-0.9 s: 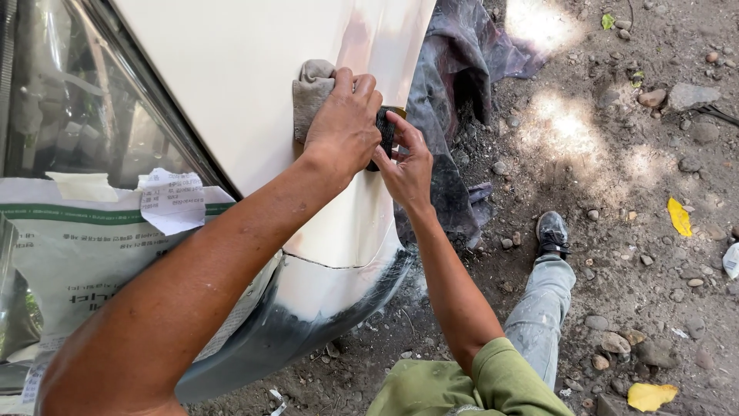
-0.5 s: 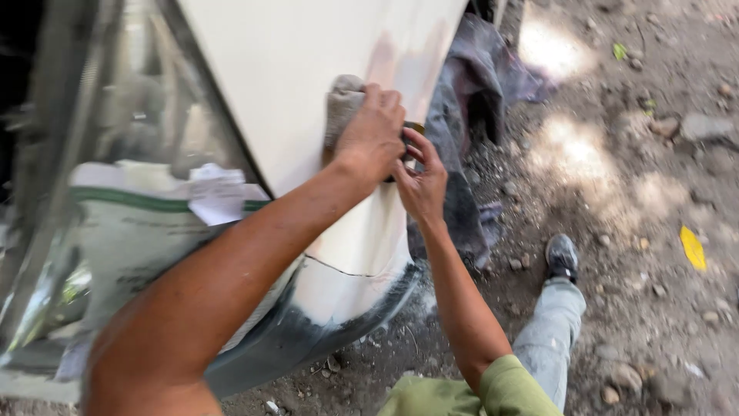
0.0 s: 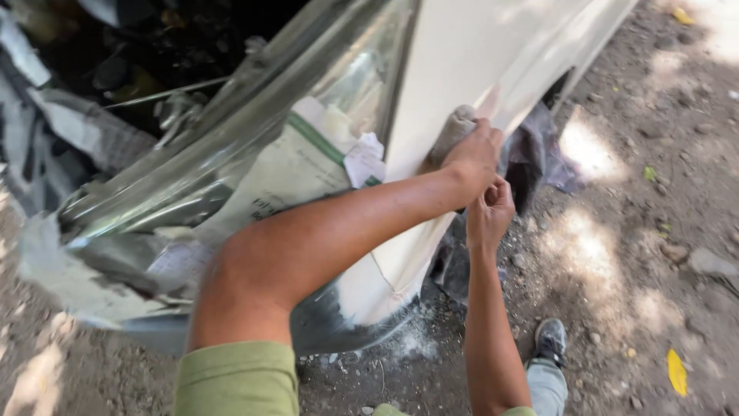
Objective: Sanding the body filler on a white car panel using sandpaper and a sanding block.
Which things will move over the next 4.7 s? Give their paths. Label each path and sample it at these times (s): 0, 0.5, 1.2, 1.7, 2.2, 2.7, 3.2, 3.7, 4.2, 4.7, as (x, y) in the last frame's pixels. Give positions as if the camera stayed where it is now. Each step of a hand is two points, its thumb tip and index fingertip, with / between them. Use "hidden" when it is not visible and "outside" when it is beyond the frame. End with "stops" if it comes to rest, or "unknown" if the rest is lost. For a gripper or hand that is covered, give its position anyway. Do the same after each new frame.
sanding block wrapped in black sandpaper: (492, 192) (514, 185) (515, 201) (475, 197) (480, 175) (444, 216) (475, 181) (450, 212) (476, 178) (464, 190)
gray wadded rag: (454, 132) (435, 154) (470, 207) (435, 131) (427, 128) (425, 133) (425, 132) (424, 132) (424, 124) (424, 126)
left hand: (459, 182)/(467, 163) (481, 195)/(485, 177) (500, 210)/(515, 158) (467, 172)/(470, 154) (444, 173)/(453, 150) (441, 172)/(451, 147) (438, 176)/(450, 151) (441, 171)/(449, 146) (451, 168)/(450, 148) (438, 171)/(446, 146)
right hand: (474, 179)/(481, 175) (529, 189)/(518, 174) (525, 210)/(524, 191) (457, 196)/(471, 187) (452, 190)/(466, 173) (437, 209)/(450, 193) (445, 193)/(452, 177) (438, 205)/(449, 188) (451, 193)/(466, 173) (442, 198)/(455, 181)

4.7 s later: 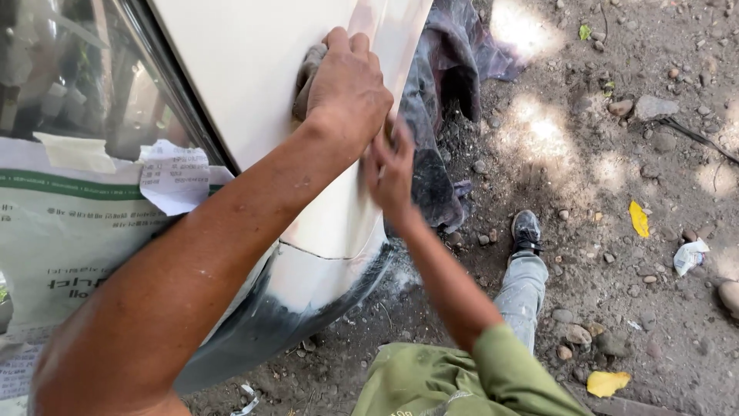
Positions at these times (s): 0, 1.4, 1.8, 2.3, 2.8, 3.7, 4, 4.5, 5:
sanding block wrapped in black sandpaper: (387, 136) (396, 102) (382, 141) (396, 109) (387, 123) (370, 164) (375, 157) (388, 114) (387, 120)
right hand: (368, 153)/(374, 129) (377, 125)/(382, 95) (367, 146)/(375, 118) (374, 125)/(376, 106) (368, 135)/(369, 109) (359, 162)/(365, 136) (358, 153)/(363, 129) (366, 137)/(374, 102) (366, 145)/(371, 115)

